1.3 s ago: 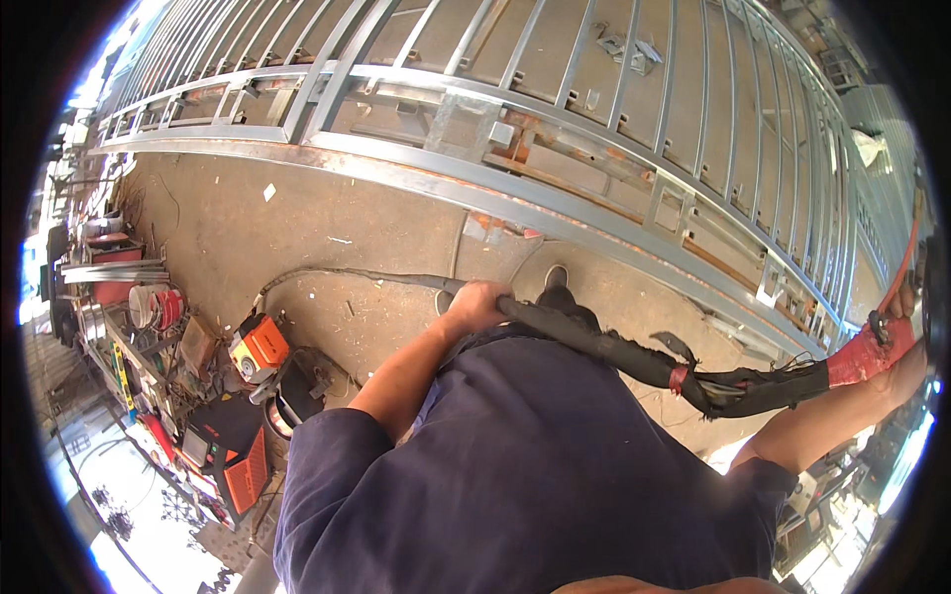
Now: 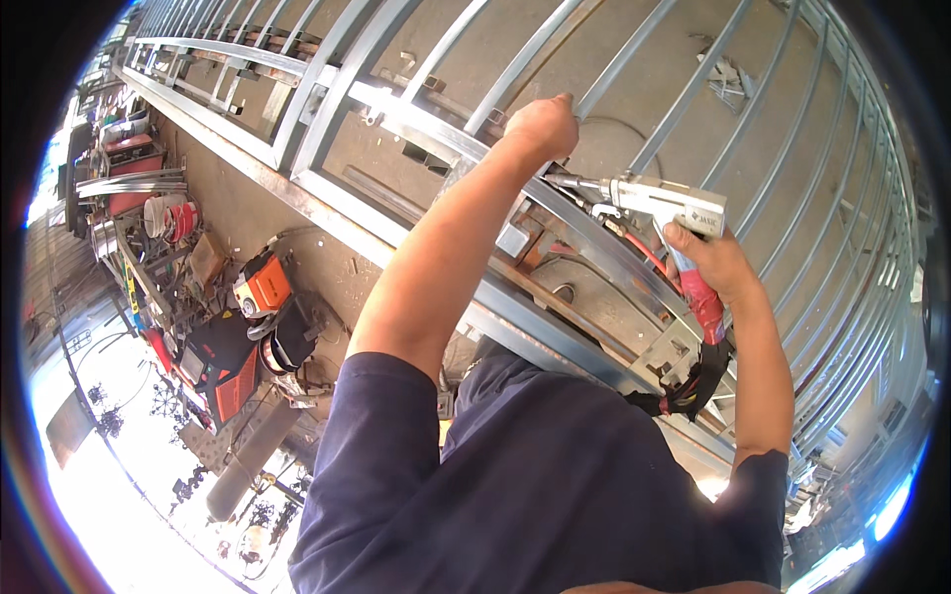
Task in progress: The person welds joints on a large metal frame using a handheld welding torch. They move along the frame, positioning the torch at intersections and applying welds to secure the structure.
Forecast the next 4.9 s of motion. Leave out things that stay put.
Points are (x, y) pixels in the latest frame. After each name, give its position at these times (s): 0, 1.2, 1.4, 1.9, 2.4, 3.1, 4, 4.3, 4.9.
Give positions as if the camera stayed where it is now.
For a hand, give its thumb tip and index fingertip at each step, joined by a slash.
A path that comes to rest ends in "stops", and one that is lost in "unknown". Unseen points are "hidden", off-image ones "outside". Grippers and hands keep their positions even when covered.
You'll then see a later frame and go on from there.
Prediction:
handheld welding torch with red-taped grip: (669, 205) (661, 198) (659, 199) (663, 202) (668, 207) (708, 257) stops
black-sleeved welding cable: (692, 392) (695, 342) (695, 343) (695, 348) (697, 348) (725, 384) stops
left hand: (573, 122)/(566, 105) (564, 120)/(561, 114) (566, 120)/(562, 115) (569, 118)/(566, 114) (568, 118)/(564, 114) (636, 149)/(642, 128) (637, 150)/(633, 134) stops
right hand: (665, 227)/(656, 212) (653, 216)/(643, 210) (652, 214)/(640, 204) (654, 219)/(643, 206) (661, 227)/(655, 223) (704, 276)/(692, 267) (699, 271)/(687, 261) (700, 273)/(687, 259) (705, 279)/(693, 267)

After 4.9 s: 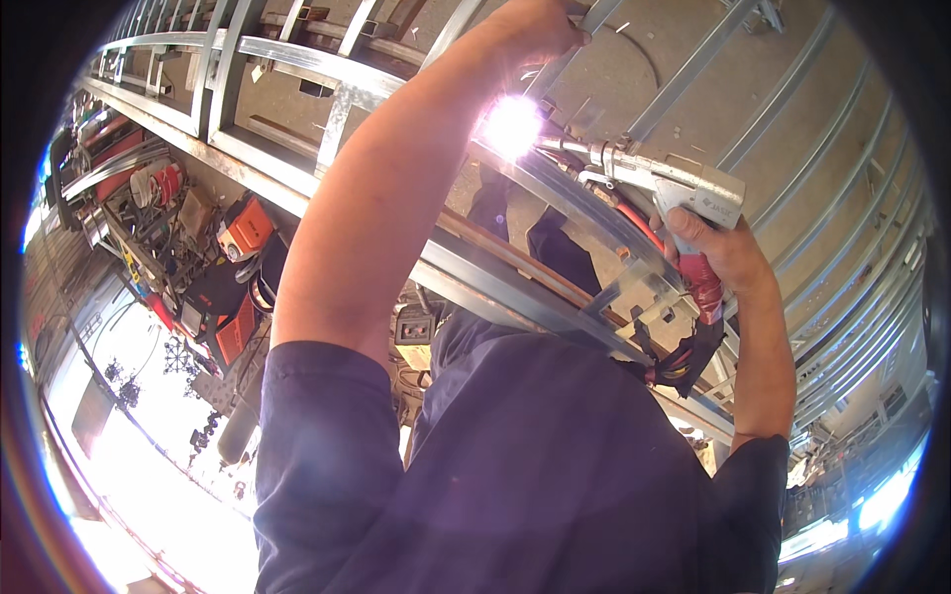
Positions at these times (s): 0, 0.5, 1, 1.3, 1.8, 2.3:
handheld welding torch with red-taped grip: (681, 187) (731, 252) (722, 240) (720, 241) (722, 243) (724, 248)
black-sleeved welding cable: (688, 365) (706, 399) (713, 393) stops
left hand: (579, 37)/(579, 18) (670, 93)/(660, 62) (657, 91)/(656, 66) (658, 92)/(657, 63) (659, 89)/(658, 55) (661, 85)/(659, 47)
right hand: (671, 214)/(661, 194) (726, 274)/(711, 258) (711, 268)/(700, 249) (708, 268)/(699, 247) (710, 271)/(700, 250) (713, 275)/(704, 258)

